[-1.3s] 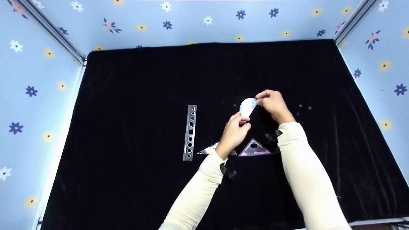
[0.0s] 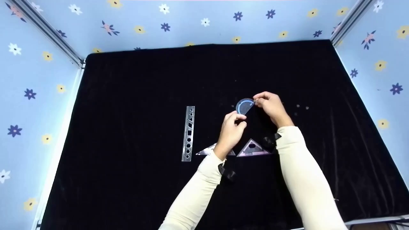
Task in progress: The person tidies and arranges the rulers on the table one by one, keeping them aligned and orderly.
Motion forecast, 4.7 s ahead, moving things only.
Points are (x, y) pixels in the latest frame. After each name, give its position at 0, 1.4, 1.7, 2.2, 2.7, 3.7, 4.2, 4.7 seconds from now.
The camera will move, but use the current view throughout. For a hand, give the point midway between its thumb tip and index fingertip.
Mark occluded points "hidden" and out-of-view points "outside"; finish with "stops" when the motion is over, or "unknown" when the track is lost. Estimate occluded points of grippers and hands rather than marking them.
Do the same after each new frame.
blue semicircular protractor: (245, 106) (247, 104) (248, 105) (252, 108) (258, 112) (273, 121) (279, 124) (282, 124)
left hand: (240, 118) (237, 115) (237, 114) (237, 114) (243, 117) (256, 126) (265, 131) (269, 132)
right hand: (251, 96) (254, 97) (256, 99) (260, 104) (266, 108) (281, 117) (286, 121) (289, 121)

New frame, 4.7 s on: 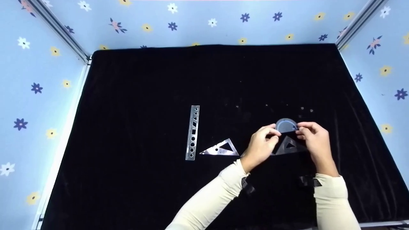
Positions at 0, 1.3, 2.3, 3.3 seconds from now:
blue semicircular protractor: (286, 125) (312, 135) (320, 140) (322, 143)
left hand: (273, 133) (299, 140) (306, 137) (309, 141)
right hand: (294, 123) (318, 130) (330, 134) (335, 138)

